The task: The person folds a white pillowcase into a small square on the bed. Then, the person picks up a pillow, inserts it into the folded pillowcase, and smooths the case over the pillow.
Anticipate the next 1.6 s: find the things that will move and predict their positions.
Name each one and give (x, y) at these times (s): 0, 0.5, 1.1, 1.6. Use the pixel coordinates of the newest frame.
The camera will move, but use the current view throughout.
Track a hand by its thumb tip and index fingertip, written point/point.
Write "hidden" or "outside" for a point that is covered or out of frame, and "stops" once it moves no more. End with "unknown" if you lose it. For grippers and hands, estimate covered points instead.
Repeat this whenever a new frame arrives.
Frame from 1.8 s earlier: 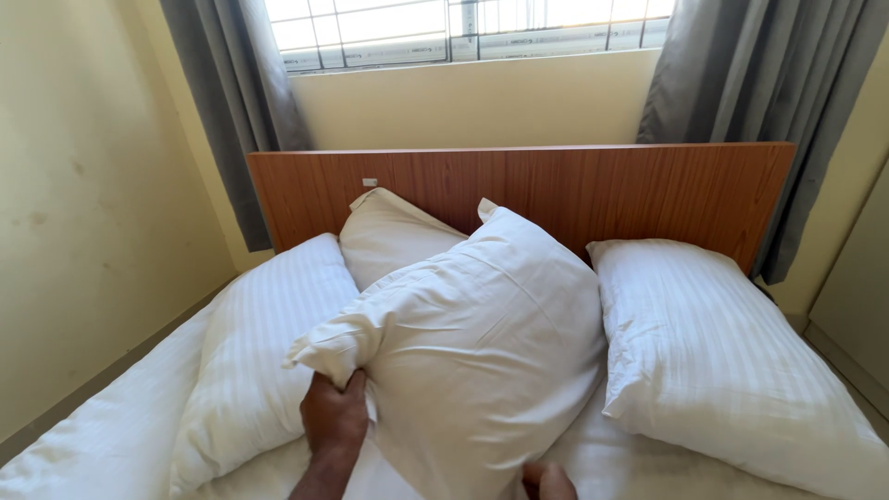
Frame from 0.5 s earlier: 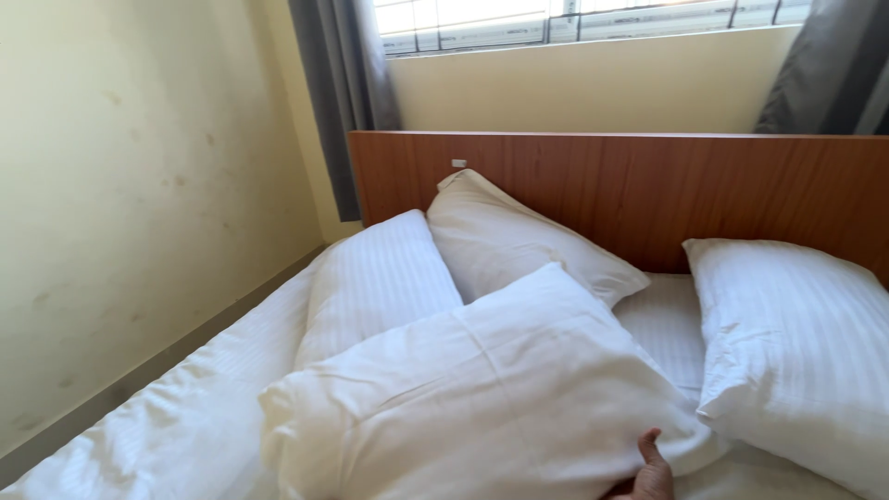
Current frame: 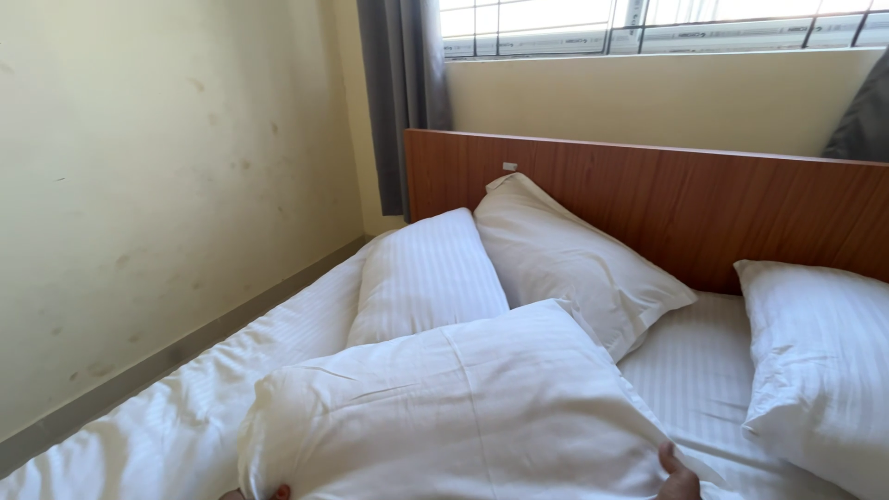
plain white pillowcase: (458, 417) (442, 435) (434, 446) (412, 454)
plain white pillow: (458, 417) (442, 435) (434, 446) (412, 454)
right hand: (671, 433)/(651, 433) (641, 461)/(657, 465) (575, 403)/(597, 413) (566, 433)/(608, 432)

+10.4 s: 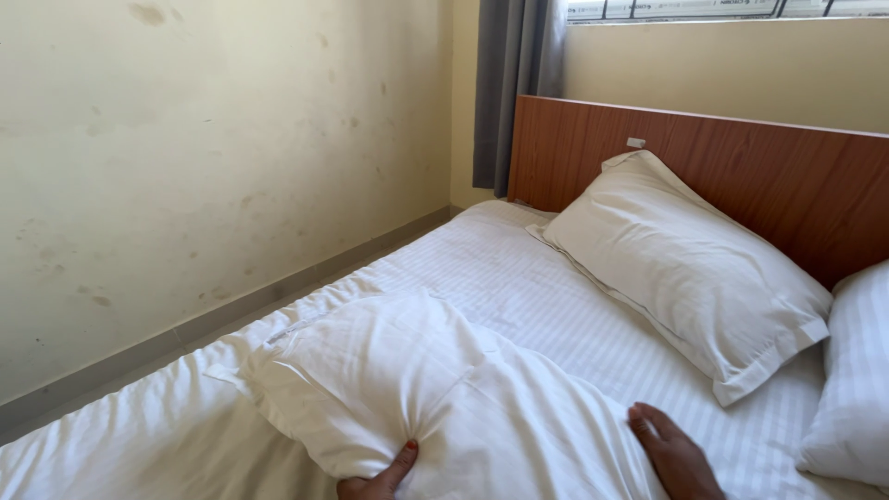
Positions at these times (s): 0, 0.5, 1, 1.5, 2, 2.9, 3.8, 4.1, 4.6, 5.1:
plain white pillowcase: (444, 403) (475, 400) (506, 409) (507, 385) (505, 404) (501, 407) (463, 390) (446, 401) (427, 391) (414, 418)
plain white pillow: (444, 403) (475, 400) (506, 409) (507, 385) (505, 404) (501, 407) (463, 390) (446, 401) (427, 391) (414, 418)
left hand: (405, 466)/(372, 451) (398, 428)/(370, 397) (437, 473)/(401, 435) (394, 378)/(362, 360) (384, 487)/(326, 484) (366, 437)/(349, 455) (324, 396)/(298, 381) (300, 432)/(262, 434) (266, 401)/(222, 402) (328, 442)/(309, 411)
right hand: (640, 408)/(645, 403) (656, 489)/outside (608, 451)/(603, 460) (596, 433)/(602, 421) (624, 407)/(590, 429) (610, 430)/(617, 445) (642, 431)/(641, 437) (624, 433)/(625, 429) (608, 429)/(609, 415) (614, 474)/(615, 481)

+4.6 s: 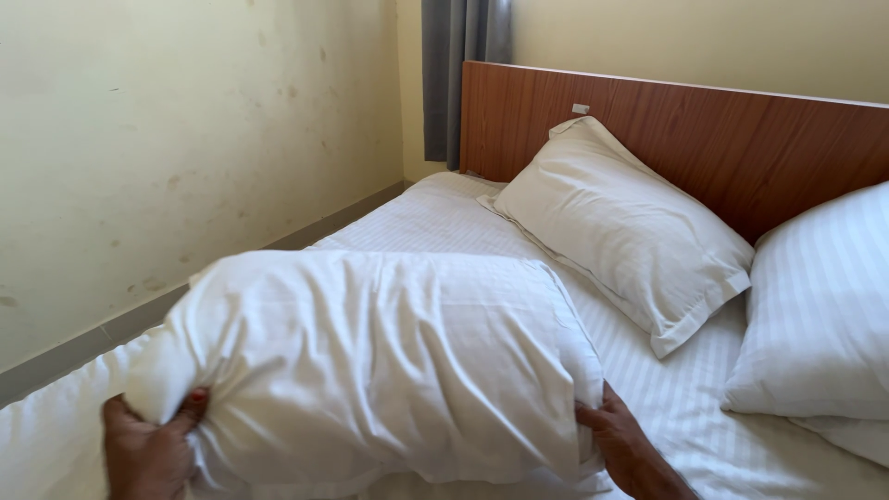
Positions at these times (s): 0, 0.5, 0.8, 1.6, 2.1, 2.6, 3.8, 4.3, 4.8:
plain white pillowcase: (382, 368) (368, 397) (351, 395) (361, 381) (366, 378) (370, 378) (371, 369) (370, 365) (371, 374)
plain white pillow: (382, 368) (368, 397) (351, 395) (361, 381) (366, 378) (370, 378) (371, 369) (370, 365) (371, 374)
left hand: (204, 390)/(154, 394) (276, 428)/(251, 397) (436, 469)/(416, 413) (535, 493)/(522, 426) (542, 485)/(520, 426) (542, 473)/(531, 424) (468, 448)/(465, 436) unknown
right hand: (567, 395)/(568, 381) (572, 438)/(575, 445) (568, 455)/(581, 470) (555, 470)/(550, 442) (546, 472)/(537, 443) (556, 447)/(574, 435) (562, 413)/(555, 436) (542, 435)/(543, 439) (554, 447)/(561, 441)

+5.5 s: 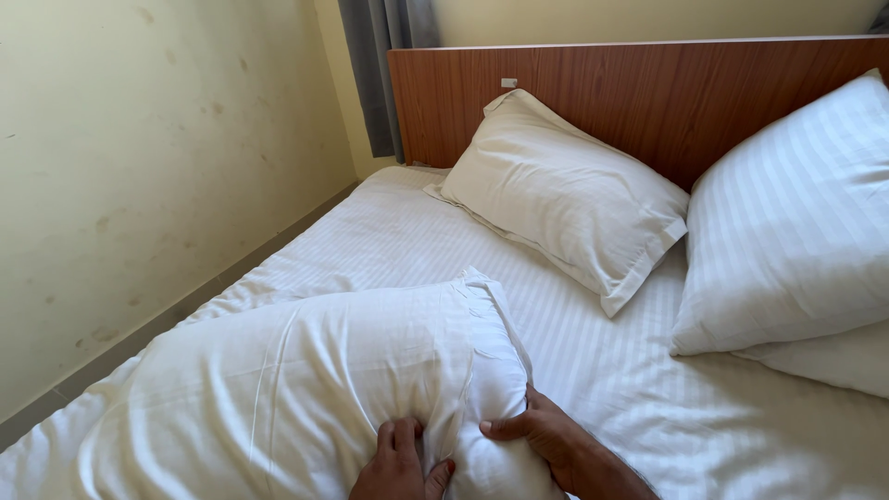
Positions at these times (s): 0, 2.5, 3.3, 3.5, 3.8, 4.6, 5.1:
plain white pillowcase: (299, 396) (314, 377) (308, 382) (312, 383) (315, 384) (321, 382) (307, 384)
plain white pillow: (299, 396) (314, 377) (308, 382) (312, 383) (315, 384) (321, 382) (504, 351)
left hand: (452, 464)/(416, 421) (540, 466)/(445, 391) (482, 480)/(452, 435) (491, 487)/(461, 433) (498, 488)/(467, 446) (455, 422)/(423, 386) (470, 488)/(427, 417)
right hand: (480, 422)/(485, 399) (480, 387)/(479, 365) (520, 337)/(514, 317) (537, 328)/(540, 293) (536, 369)/(510, 376) (491, 384)/(504, 350) (485, 403)/(517, 375)

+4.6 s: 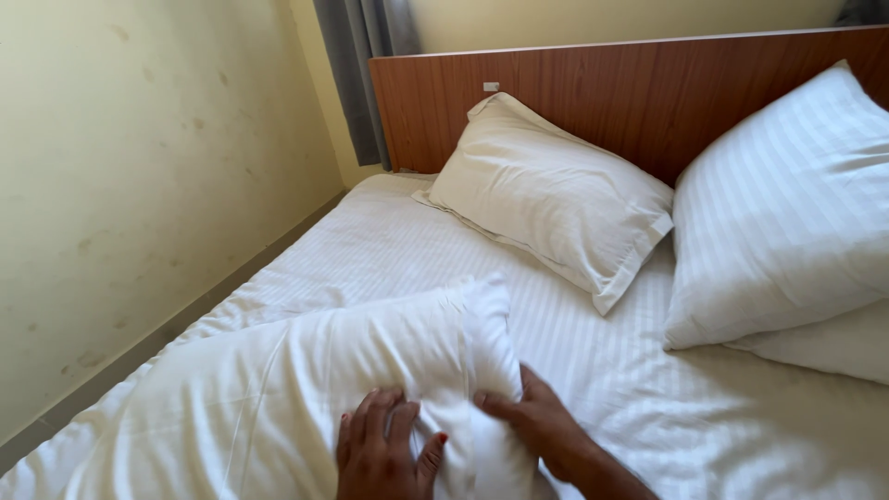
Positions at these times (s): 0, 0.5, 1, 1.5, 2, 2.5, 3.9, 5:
plain white pillowcase: (306, 403) (292, 405) (295, 422) (279, 426) (282, 427) (280, 433) (269, 435) (253, 427)
plain white pillow: (306, 403) (488, 358) (501, 376) (493, 399) (496, 402) (494, 399) (479, 413) (456, 386)
left hand: (444, 434)/(410, 399) (462, 499)/(415, 429) outside/(394, 494) (379, 470)/(356, 493) (346, 468)/(317, 497) (269, 470)/(261, 489) outside (259, 426)/(245, 444)
right hand: (476, 393)/(490, 357) (473, 412)/(504, 380) (486, 373)/(504, 379) (473, 433)/(503, 396) (482, 452)/(501, 403) (475, 427)/(508, 401) (463, 405)/(501, 374) (463, 420)/(484, 351)

